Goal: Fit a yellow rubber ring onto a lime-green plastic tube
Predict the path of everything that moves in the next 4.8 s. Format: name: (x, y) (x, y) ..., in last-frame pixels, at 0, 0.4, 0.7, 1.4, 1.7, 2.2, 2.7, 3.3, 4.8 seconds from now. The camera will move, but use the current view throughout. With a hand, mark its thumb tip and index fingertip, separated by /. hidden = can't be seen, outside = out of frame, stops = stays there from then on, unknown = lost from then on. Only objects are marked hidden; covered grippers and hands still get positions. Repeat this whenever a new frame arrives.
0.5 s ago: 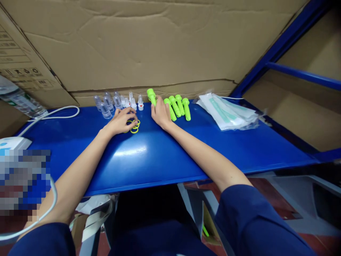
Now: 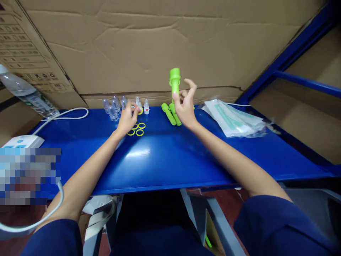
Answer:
lime-green plastic tube: (158, 108) (156, 112) (153, 113) (152, 118) (153, 122) (156, 125) stops
yellow rubber ring: (140, 112) (147, 106) (144, 108) (145, 107) (145, 109) (150, 111) (152, 111) stops
left hand: (141, 107)/(140, 108) (147, 98)/(148, 100) (143, 101)/(144, 103) (151, 107)/(148, 104) (149, 109)/(147, 106) (152, 112)/(151, 108) (153, 113)/(153, 109) (154, 112)/(154, 108) (152, 111)/(154, 110)

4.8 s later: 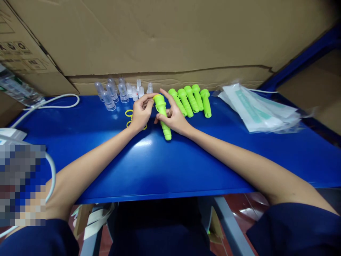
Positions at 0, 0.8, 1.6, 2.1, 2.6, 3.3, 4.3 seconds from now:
right hand: (154, 115)/(160, 90) (153, 115)/(158, 94) (154, 114)/(160, 98) (155, 112)/(162, 98) (152, 113)/(159, 94) (147, 113)/(153, 91) (148, 111)/(154, 91)

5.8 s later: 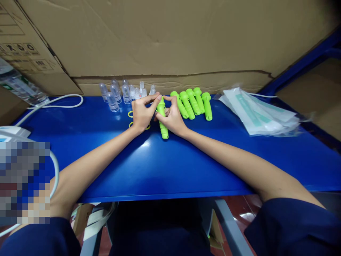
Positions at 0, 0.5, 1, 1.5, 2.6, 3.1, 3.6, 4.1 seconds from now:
yellow rubber ring: (161, 99) (162, 98) (161, 99) (162, 99) (155, 97) (158, 97) stops
left hand: (164, 96)/(163, 96) (164, 97)/(163, 95) (162, 98)/(161, 90) (162, 96)/(158, 90) (152, 92)/(149, 89) (159, 95)/(153, 91) stops
right hand: (151, 111)/(160, 99) (152, 110)/(161, 98) (151, 113)/(158, 94) (151, 115)/(159, 99) (152, 119)/(155, 95) (151, 119)/(156, 96) stops

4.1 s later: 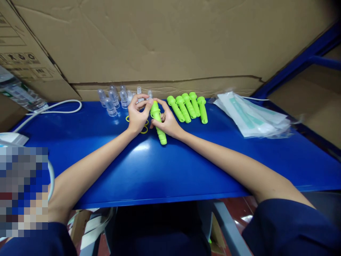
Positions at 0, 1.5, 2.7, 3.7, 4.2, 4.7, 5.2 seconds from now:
left hand: (155, 101)/(148, 98) (160, 103)/(155, 102) (162, 108)/(153, 103) (162, 108)/(153, 105) stops
right hand: (149, 121)/(153, 100) (149, 117)/(159, 108) (149, 115)/(160, 104) stops

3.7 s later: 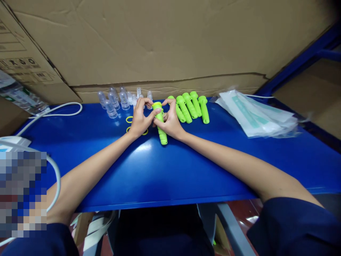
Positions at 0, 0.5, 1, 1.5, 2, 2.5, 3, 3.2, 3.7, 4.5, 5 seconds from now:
left hand: (161, 109)/(153, 106) (163, 111)/(155, 106) (162, 109)/(155, 106) (162, 110)/(155, 107) (161, 109)/(152, 106) (153, 105)/(150, 101) (158, 108)/(150, 102) stops
right hand: (148, 118)/(160, 107) (149, 117)/(162, 108) (150, 117)/(160, 105) (149, 117)/(161, 107) (149, 117)/(162, 106) (154, 108)/(156, 103) (149, 116)/(160, 105) stops

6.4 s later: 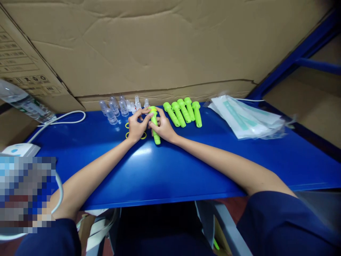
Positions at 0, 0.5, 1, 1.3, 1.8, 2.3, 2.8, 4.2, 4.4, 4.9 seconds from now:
right hand: (146, 122)/(152, 109) (146, 122)/(150, 108) (146, 122)/(151, 109) (147, 121)/(151, 109) (147, 122)/(153, 108) (147, 122)/(156, 111) (147, 122)/(156, 112) (149, 125)/(156, 112) (148, 123)/(155, 112) (146, 123)/(157, 113)

